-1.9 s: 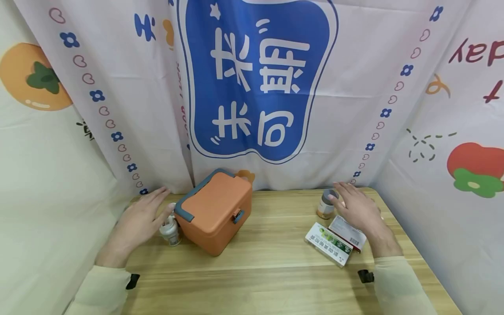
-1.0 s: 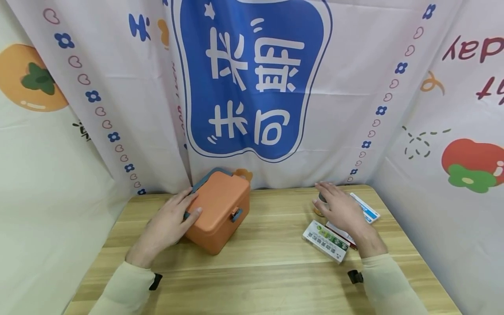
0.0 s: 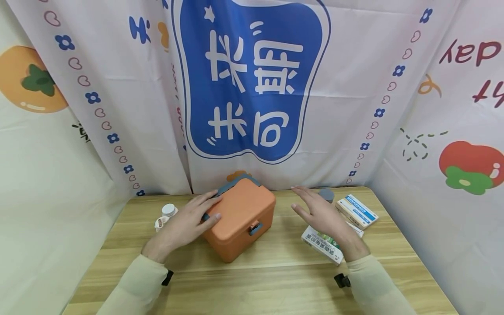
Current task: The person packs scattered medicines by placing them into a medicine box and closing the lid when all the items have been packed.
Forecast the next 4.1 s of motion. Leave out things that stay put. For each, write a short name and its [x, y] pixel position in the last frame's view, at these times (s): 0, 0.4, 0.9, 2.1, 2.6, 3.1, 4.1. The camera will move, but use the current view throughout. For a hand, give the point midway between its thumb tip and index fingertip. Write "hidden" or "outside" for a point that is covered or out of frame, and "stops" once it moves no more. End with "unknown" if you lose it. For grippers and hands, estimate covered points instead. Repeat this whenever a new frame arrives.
orange plastic medicine box with hinged lid: [239, 220] [248, 224] [252, 228] [256, 224] stops
left hand: [215, 206] [222, 210] [226, 212] [234, 204] [234, 201] [231, 216] [229, 223]
right hand: [285, 196] [276, 199] [264, 211] [266, 215] [267, 213] [267, 214] [273, 219]

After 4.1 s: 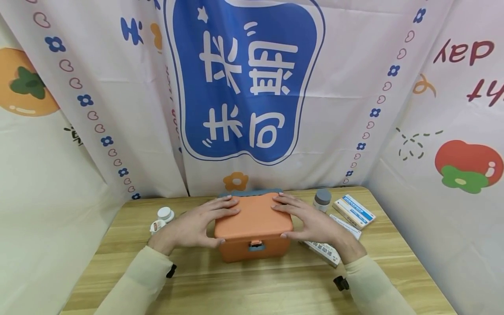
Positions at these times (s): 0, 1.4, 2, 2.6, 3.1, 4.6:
left hand: [226, 226] [212, 224] [212, 220] [210, 206] [210, 194] [210, 178]
right hand: [270, 220] [281, 217] [281, 212] [281, 200] [278, 189] [280, 175]

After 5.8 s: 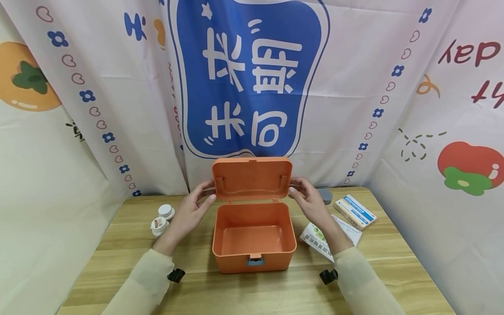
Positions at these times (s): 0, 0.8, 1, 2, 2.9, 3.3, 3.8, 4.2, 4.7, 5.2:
left hand: [208, 187] [209, 194] [209, 194] [211, 193] [213, 196] [214, 198] [214, 201] unknown
right hand: [281, 184] [280, 191] [280, 192] [277, 192] [274, 194] [274, 196] [273, 198] stops

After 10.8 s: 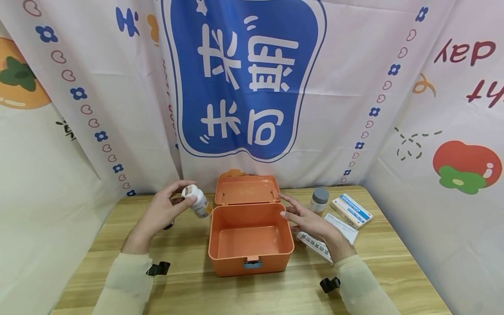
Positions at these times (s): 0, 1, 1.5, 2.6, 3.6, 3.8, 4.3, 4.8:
white pill bottle with orange label: [197, 201] [217, 205] [224, 212] [227, 222] [228, 230] stops
left hand: [189, 191] [211, 194] [218, 202] [225, 218] [225, 224] [224, 225] [225, 225] [222, 217]

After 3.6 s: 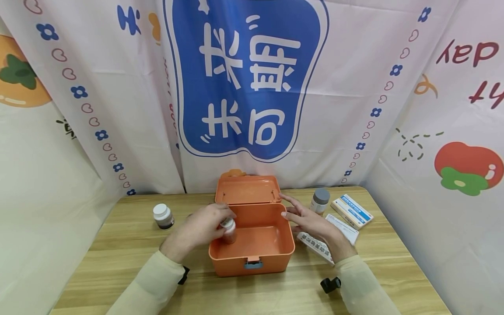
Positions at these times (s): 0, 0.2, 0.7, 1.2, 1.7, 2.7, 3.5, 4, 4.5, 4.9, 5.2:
left hand: [226, 224] [225, 225] [225, 225] [223, 217] [213, 209] [186, 199] [169, 197] [163, 200] [162, 207] stops

